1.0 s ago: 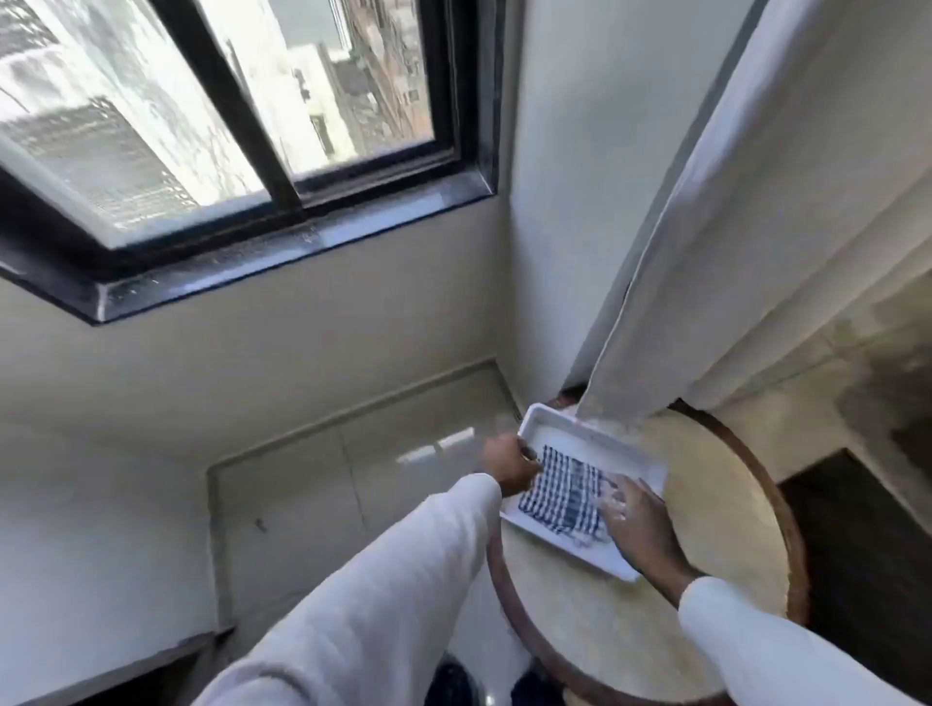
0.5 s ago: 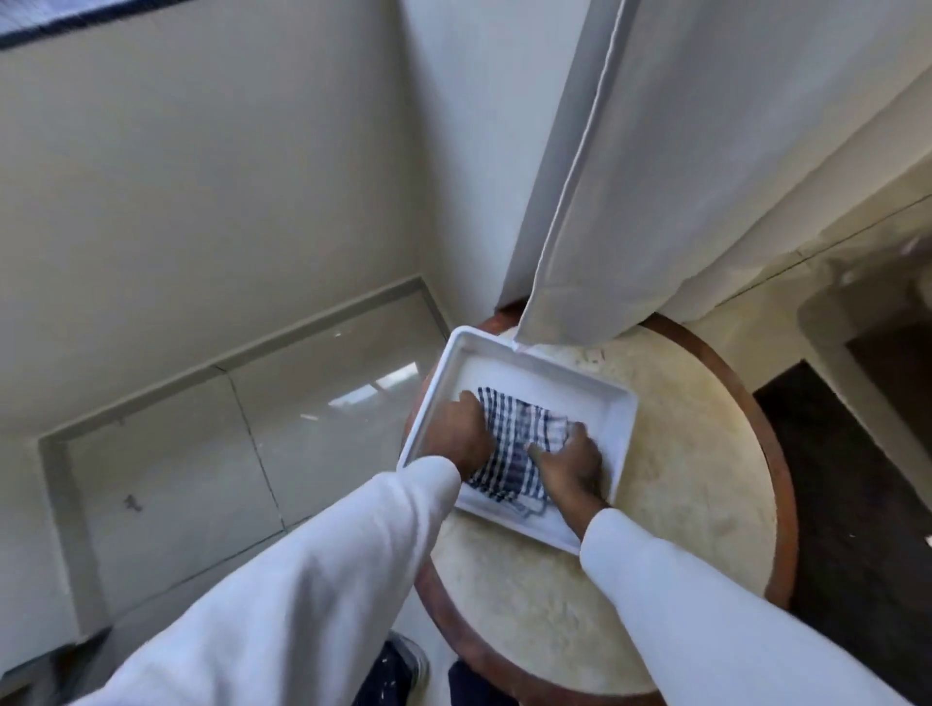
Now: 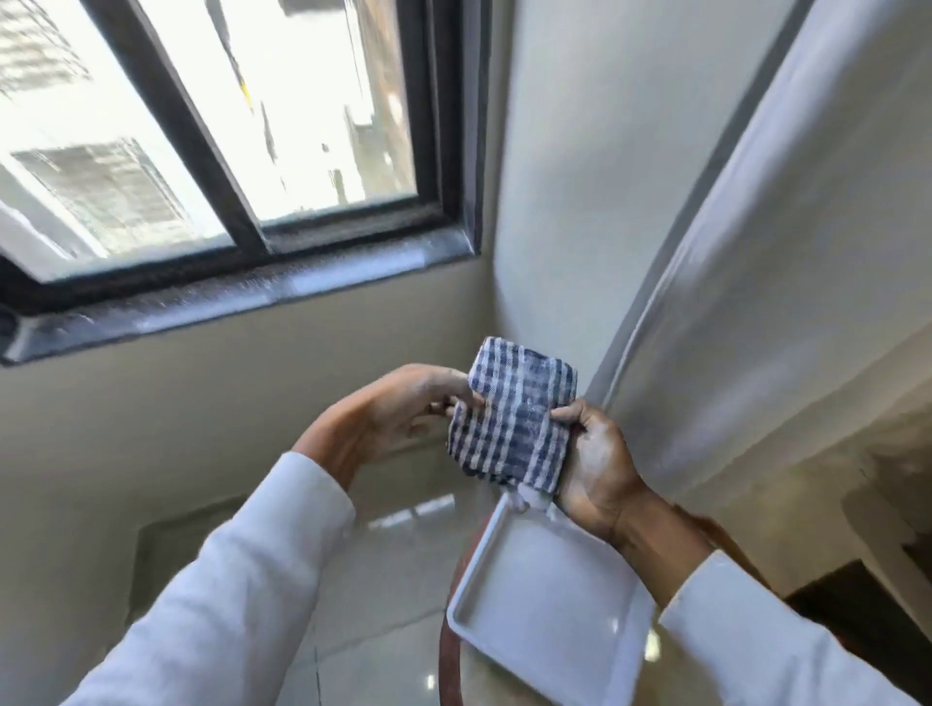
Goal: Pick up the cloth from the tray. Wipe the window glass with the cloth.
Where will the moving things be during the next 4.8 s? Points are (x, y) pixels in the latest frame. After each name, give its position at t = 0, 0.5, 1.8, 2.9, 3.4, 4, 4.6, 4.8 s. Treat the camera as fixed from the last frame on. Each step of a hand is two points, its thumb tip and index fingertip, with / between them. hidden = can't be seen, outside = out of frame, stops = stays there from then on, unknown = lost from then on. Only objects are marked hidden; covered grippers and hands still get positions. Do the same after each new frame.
blue and white checkered cloth: (513, 415) hidden outside hidden hidden outside outside hidden

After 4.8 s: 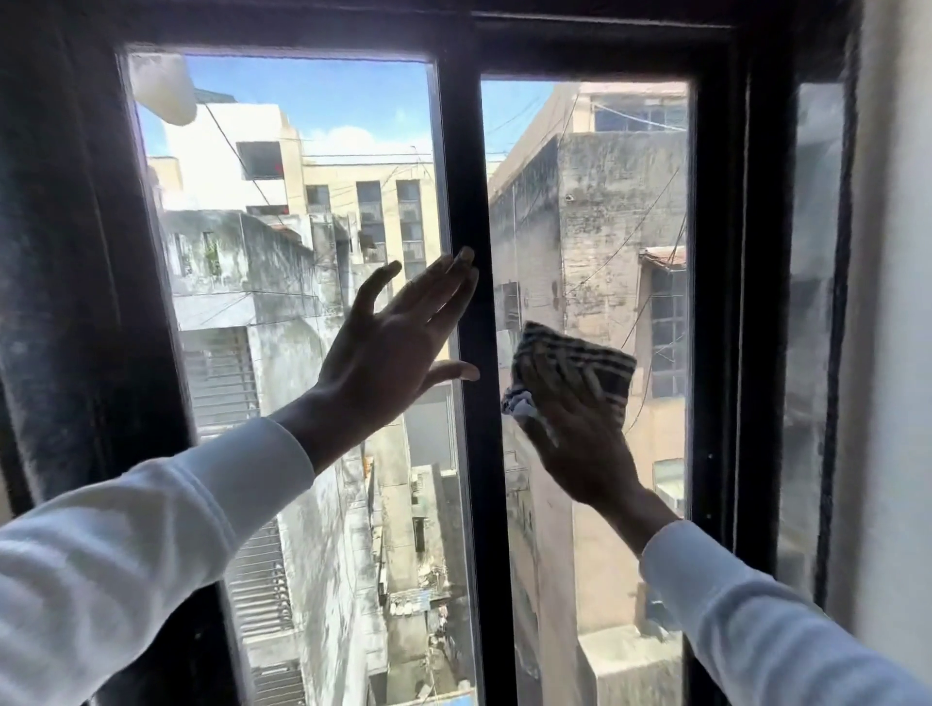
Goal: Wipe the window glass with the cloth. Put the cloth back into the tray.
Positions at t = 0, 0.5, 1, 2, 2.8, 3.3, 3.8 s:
blue and white checkered cloth: (571, 376) (577, 389) (636, 447) (590, 487) outside outside hidden
right hand: (527, 402)/(525, 358) (535, 427)/(532, 375) (581, 454)/(612, 409) (547, 525)/(543, 474) outside unknown

